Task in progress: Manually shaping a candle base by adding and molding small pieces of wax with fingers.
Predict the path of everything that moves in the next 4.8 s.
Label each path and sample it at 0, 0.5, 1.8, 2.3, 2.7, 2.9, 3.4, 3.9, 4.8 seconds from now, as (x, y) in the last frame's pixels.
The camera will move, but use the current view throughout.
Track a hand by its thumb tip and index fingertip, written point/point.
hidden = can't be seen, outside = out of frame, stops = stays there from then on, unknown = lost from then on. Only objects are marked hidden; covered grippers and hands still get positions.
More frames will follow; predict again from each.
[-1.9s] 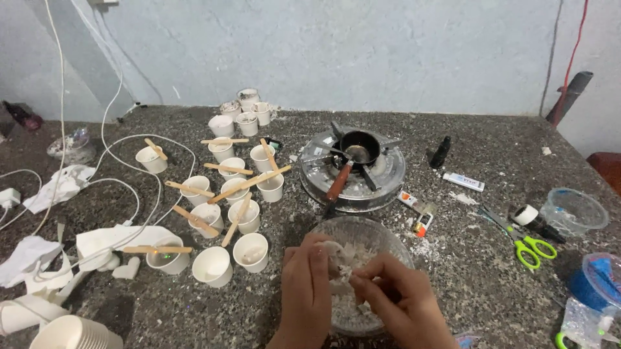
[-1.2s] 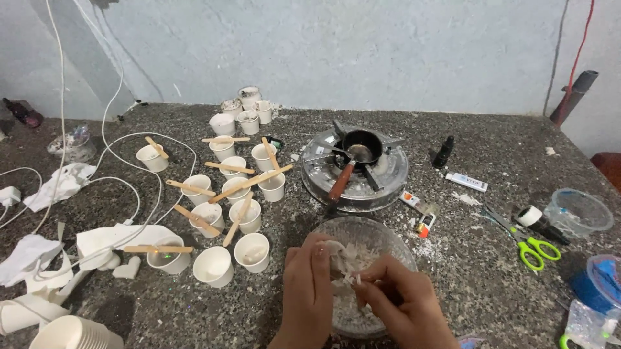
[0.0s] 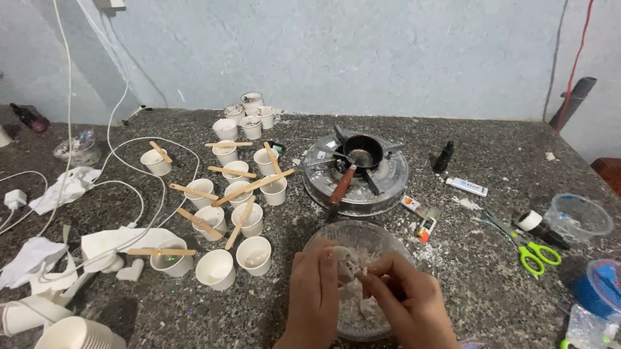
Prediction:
small metal blade: (361, 270) (359, 274) (361, 279) (372, 261) (357, 269) (355, 268) (346, 278) (353, 275) (350, 260)
left hand: (329, 251)/(348, 258) (323, 252)/(345, 254) (336, 248)/(354, 253) (337, 251)/(360, 255) (337, 246)/(358, 257) (336, 241)/(359, 257) (324, 239)/(347, 249) (328, 242)/(352, 252) (335, 245)/(355, 254)
right hand: (362, 276)/(368, 286) (363, 279)/(368, 286) (368, 285)/(371, 277) (377, 274)/(379, 272) (365, 281)/(368, 277) (367, 278)/(369, 275) (355, 288)/(354, 286) (364, 282)/(358, 275) (364, 274)/(357, 255)

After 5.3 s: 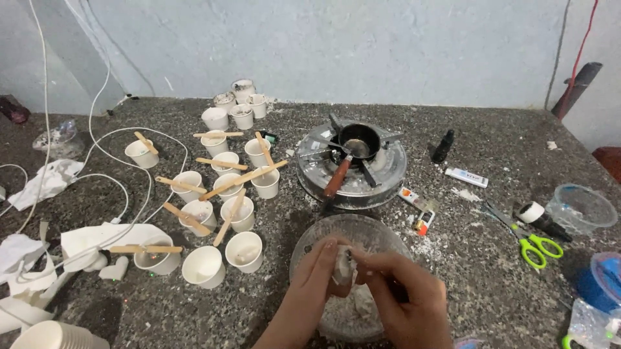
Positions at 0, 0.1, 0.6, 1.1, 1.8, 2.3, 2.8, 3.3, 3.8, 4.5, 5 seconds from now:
small white wax piece: (343, 265) (341, 263) (331, 252) (335, 257) (334, 258) (330, 265) (340, 275) (339, 270) (339, 280) (339, 269) (340, 273)
small metal blade: (348, 255) (347, 252) (361, 250) (357, 262) (343, 279) (339, 291) (356, 277) (347, 280) (369, 266) (346, 272) (347, 271)
left hand: (332, 239)/(356, 252) (331, 239)/(353, 251) (312, 231)/(339, 236) (318, 235)/(347, 244) (319, 239)/(347, 244) (310, 243)/(347, 265) (325, 249)/(338, 289) (325, 248)/(348, 281) (329, 250)/(347, 297) (327, 246)/(343, 283) (332, 245)/(333, 285)
right hand: (363, 268)/(353, 259) (363, 268)/(354, 260) (367, 267)/(361, 245) (364, 263)/(355, 268) (352, 292)/(350, 286) (351, 303)/(353, 295) (362, 287)/(367, 285) (353, 291)/(352, 285) (373, 277)/(376, 277) (357, 282)/(359, 280) (357, 285)/(359, 271)

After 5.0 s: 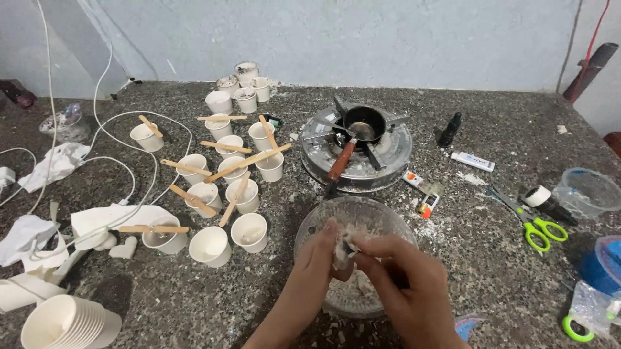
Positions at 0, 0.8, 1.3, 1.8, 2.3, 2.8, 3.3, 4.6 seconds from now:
small white wax piece: (343, 250) (345, 247) (332, 236) (340, 244) (339, 246) (340, 241) (336, 223) (350, 237)
small metal blade: (349, 248) (355, 240) (353, 238) (348, 248) (347, 241) (346, 236) (369, 228) (361, 237)
left hand: (335, 223)/(336, 261) (335, 224)/(347, 255) (319, 214)/(341, 236) (326, 223)/(348, 237) (332, 220)/(344, 249) (335, 224)/(347, 245) (344, 228)/(339, 219) (353, 246)/(349, 228)
right hand: (359, 261)/(361, 248) (363, 247)/(357, 251) (357, 250)/(354, 239) (359, 258)/(359, 261) (358, 253)/(351, 240) (362, 252)/(354, 241) (377, 243)/(371, 225) (371, 249)/(369, 248)

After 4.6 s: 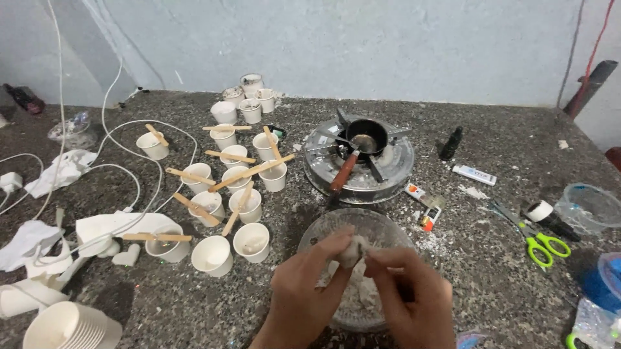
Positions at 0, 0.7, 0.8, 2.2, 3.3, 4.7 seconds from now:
small metal blade: (362, 251) (357, 257) (357, 255) (357, 258) (352, 259) (356, 253)
right hand: (372, 264)/(370, 263) (367, 270)/(367, 266) (369, 268)/(367, 260) (366, 270)/(362, 270) (360, 270)/(360, 267) (359, 270)/(359, 250)

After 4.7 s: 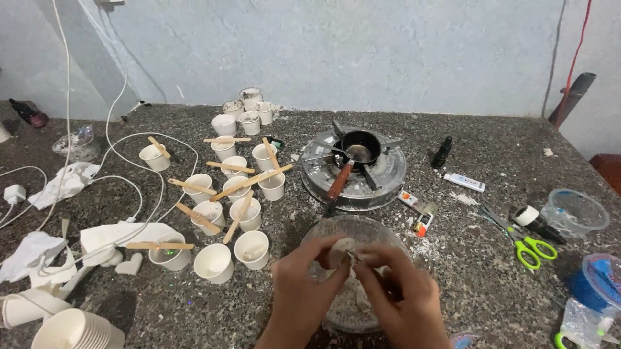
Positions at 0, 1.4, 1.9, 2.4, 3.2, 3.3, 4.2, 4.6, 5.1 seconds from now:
small white wax piece: (342, 252) (339, 238) (321, 218) (342, 233) (343, 228) (340, 232) (340, 243) stops
small metal blade: (351, 256) (345, 242) (359, 222) (367, 229) (354, 230) (351, 233) (344, 252) stops
left hand: (352, 258)/(346, 238) (345, 243)/(347, 240) (326, 228)/(333, 212) (347, 243)/(344, 218) (350, 241)/(344, 215) (349, 244)/(342, 221) (342, 254)/(335, 234) (343, 253)/(335, 242) (343, 255)/(332, 248)
right hand: (355, 272)/(355, 253) (351, 256)/(350, 242) (369, 232)/(360, 216) (373, 243)/(370, 226) (362, 235)/(362, 233) (360, 239)/(360, 236) (350, 263)/(350, 262) (352, 261)/(353, 259) (349, 266)/(349, 265)

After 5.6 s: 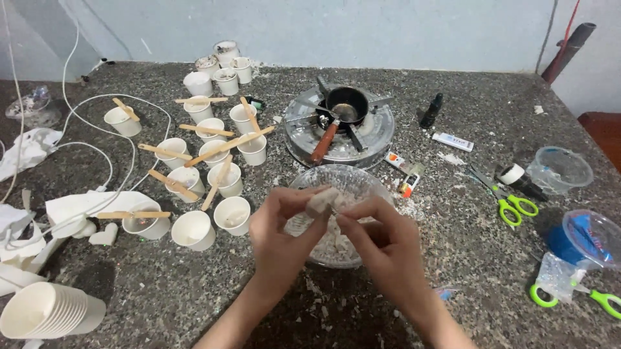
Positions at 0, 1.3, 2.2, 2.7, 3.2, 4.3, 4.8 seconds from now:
small white wax piece: (322, 202) (325, 206) (323, 205) (310, 203) (303, 220) (298, 222) (296, 221)
small metal blade: (333, 207) (340, 203) (341, 204) (335, 209) (304, 241) (309, 235) (319, 226)
left hand: (331, 213)/(315, 201) (332, 216)/(317, 204) (330, 217)/(314, 204) (297, 189)/(322, 193) (291, 192)/(310, 215) (283, 193)/(306, 215) (279, 191)/(303, 214)
right hand: (340, 223)/(342, 227) (346, 215)/(348, 216) (346, 214)/(344, 217) (344, 221)/(346, 223) (313, 251)/(316, 247) (322, 248)/(323, 244) (329, 236)/(331, 234)

